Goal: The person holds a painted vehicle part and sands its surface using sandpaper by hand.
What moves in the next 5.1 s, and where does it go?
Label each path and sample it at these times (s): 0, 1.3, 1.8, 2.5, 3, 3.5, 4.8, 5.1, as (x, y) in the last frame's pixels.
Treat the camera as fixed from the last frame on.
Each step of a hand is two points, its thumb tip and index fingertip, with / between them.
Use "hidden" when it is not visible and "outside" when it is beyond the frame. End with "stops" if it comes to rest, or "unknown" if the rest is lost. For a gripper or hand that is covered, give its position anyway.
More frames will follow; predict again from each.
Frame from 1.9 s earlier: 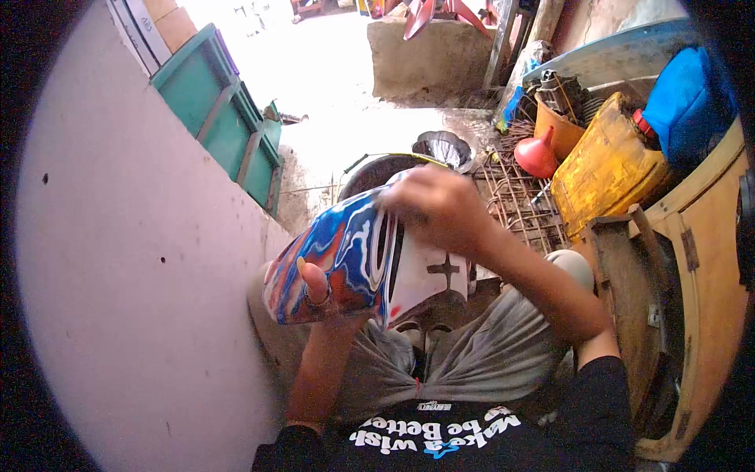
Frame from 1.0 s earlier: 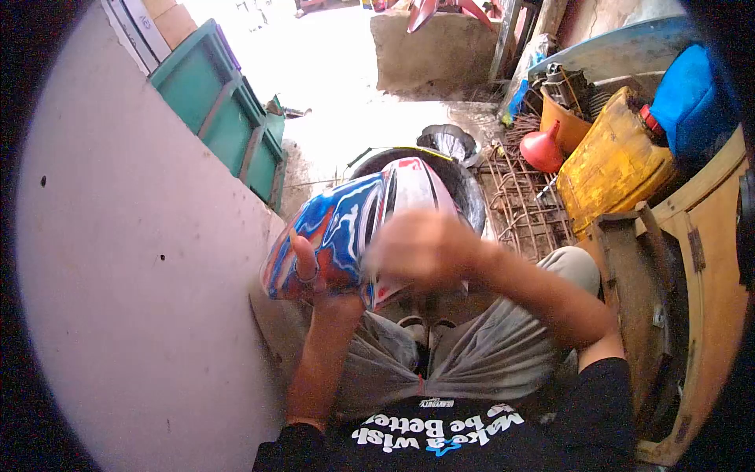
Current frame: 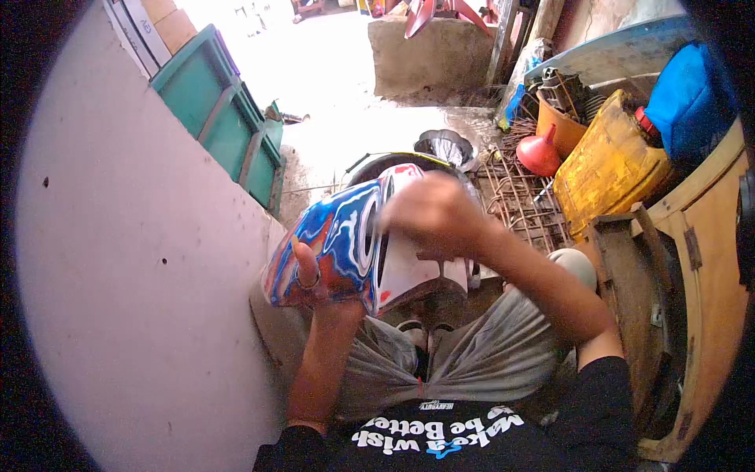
painted blue, orange and white vehicle panel: (363, 242) (363, 245) (361, 241) (355, 237) (359, 236) (363, 243) (359, 225) (360, 231)
small piece of sandpaper: (381, 223) (391, 198) (350, 310) (353, 272) (348, 283) (385, 195) (353, 250) (347, 264)
right hand: (398, 237)/(389, 228) (397, 239)/(387, 231) (379, 295)/(359, 291) (382, 275)/(364, 266) (377, 283)/(357, 276) (393, 227)/(377, 216) (380, 262)/(360, 246) (379, 271)/(357, 259)

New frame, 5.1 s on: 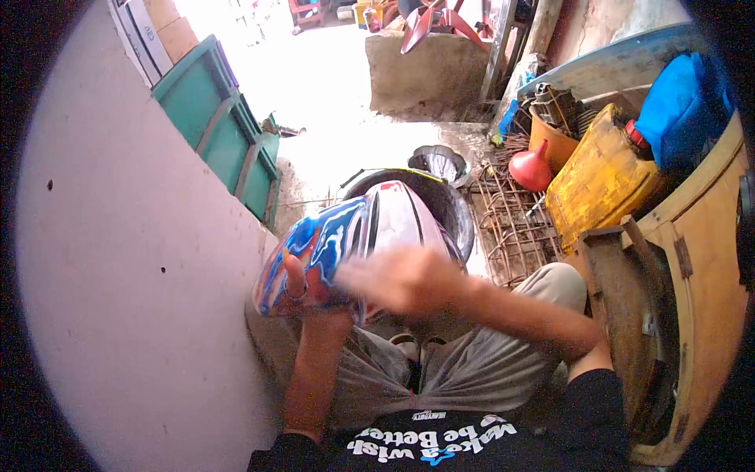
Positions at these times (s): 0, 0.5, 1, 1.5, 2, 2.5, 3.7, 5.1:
painted blue, orange and white vehicle panel: (353, 245) (353, 258) (351, 253) (349, 257) (351, 255) (353, 252) (361, 261) (353, 254)
small piece of sandpaper: (340, 277) (374, 220) (331, 311) (359, 245) (363, 238) (334, 293) (368, 226) (334, 317)
left hand: (282, 255)/(337, 216) (280, 259)/(338, 222) (278, 257)/(339, 223) (282, 257)/(342, 222) (281, 260)/(336, 222) (283, 256)/(341, 225) (289, 273)/(344, 231) (271, 271)/(334, 225)
right hand: (371, 285)/(350, 272) (385, 256)/(368, 241) (360, 307)/(342, 296) (384, 254)/(370, 245) (381, 250)/(369, 240) (368, 299)/(347, 290) (389, 232)/(377, 220) (368, 302)/(356, 294)

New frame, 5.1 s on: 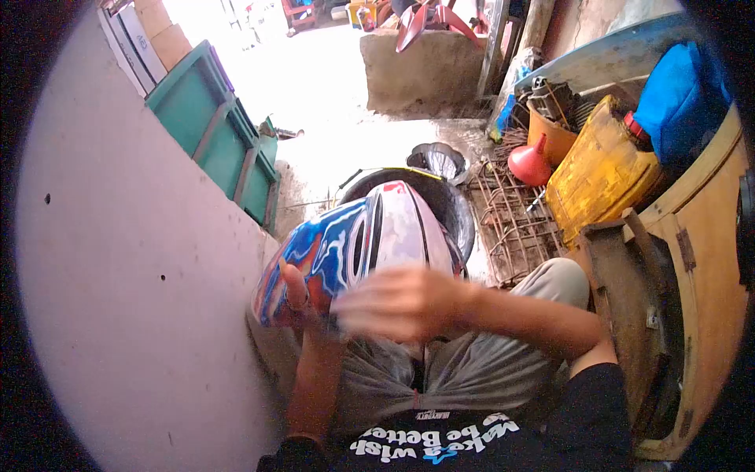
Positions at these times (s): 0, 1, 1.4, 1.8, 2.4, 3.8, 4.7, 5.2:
small piece of sandpaper: (335, 320) (344, 287) (373, 223) (349, 292) (360, 258) (353, 308) (351, 314) (384, 216)
left hand: (270, 276)/(332, 228) (274, 262)/(328, 224) (281, 264)/(341, 229) (282, 260)/(339, 222) (278, 263)/(333, 223) (285, 275)/(341, 257) (282, 274)/(347, 237) (284, 276)/(350, 237)
right hand: (368, 303)/(356, 296) (372, 292)/(353, 283) (387, 245)/(373, 237) (373, 291)/(363, 288) (384, 267)/(369, 260) (375, 304)/(360, 300) (371, 301)/(362, 297) (390, 232)/(385, 227)

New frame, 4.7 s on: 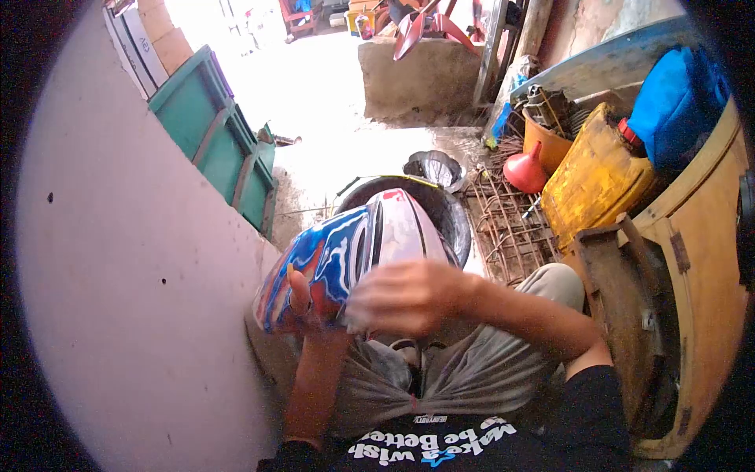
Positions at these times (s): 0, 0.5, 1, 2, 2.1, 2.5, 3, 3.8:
small piece of sandpaper: (350, 319) (383, 223) (355, 308) (367, 258) (388, 226) (350, 299) (379, 228) (347, 323)
right hand: (370, 306)/(361, 302) (389, 238)/(384, 233) (378, 306)/(366, 299) (382, 268)/(377, 262) (393, 240)/(391, 231) (371, 294)/(365, 291) (393, 242)/(382, 236) (370, 307)/(359, 303)

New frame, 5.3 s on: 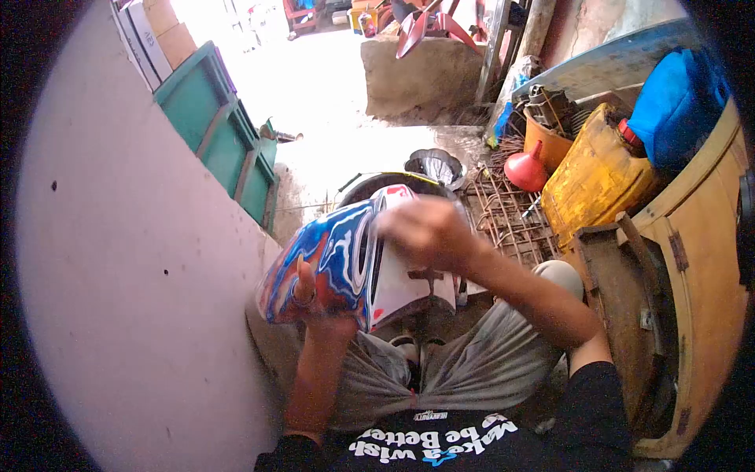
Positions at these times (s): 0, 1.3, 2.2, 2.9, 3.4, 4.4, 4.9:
small piece of sandpaper: (382, 224) (354, 295) (364, 247) (347, 320) (388, 209) (374, 235) (374, 232)
right hand: (387, 244)/(378, 235) (373, 294)/(363, 287) (385, 255)/(373, 247) (375, 325)/(356, 321) (398, 227)/(390, 220) (387, 247)/(380, 239) (388, 243)/(381, 239)

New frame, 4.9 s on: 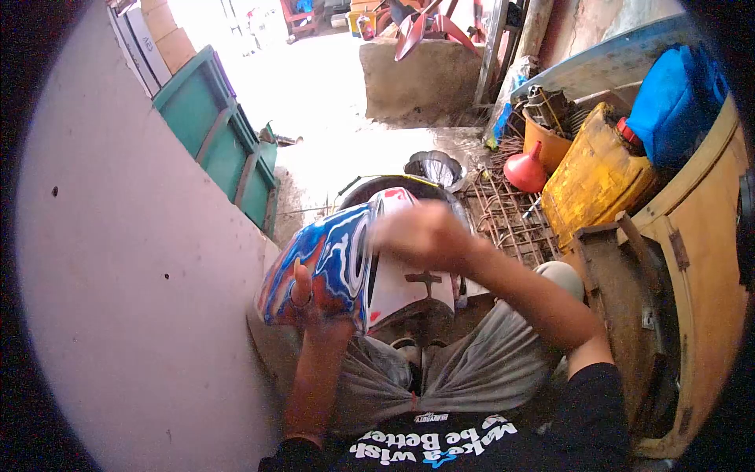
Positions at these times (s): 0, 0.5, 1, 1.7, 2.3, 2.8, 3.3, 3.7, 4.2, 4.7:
small piece of sandpaper: (373, 235) (350, 301) (381, 209) (374, 236) (378, 215) (349, 337) (385, 223) (348, 316) (377, 220) (341, 325)
left hand: (288, 267)/(339, 237) (291, 272)/(346, 236) (287, 265)/(338, 234) (287, 261)/(335, 231) (288, 263)/(337, 234) (284, 254)/(335, 226) (286, 263)/(337, 235) (288, 260)/(340, 231) (294, 268)/(348, 237) (303, 277)/(353, 243)
right hand: (387, 246)/(379, 242) (375, 298)/(362, 295) (391, 222)/(390, 214) (388, 251)/(378, 243) (393, 240)/(386, 233) (369, 346)/(355, 342) (387, 250)/(382, 244) (373, 315)/(363, 307) (389, 233)/(385, 223) (369, 320)/(353, 318)

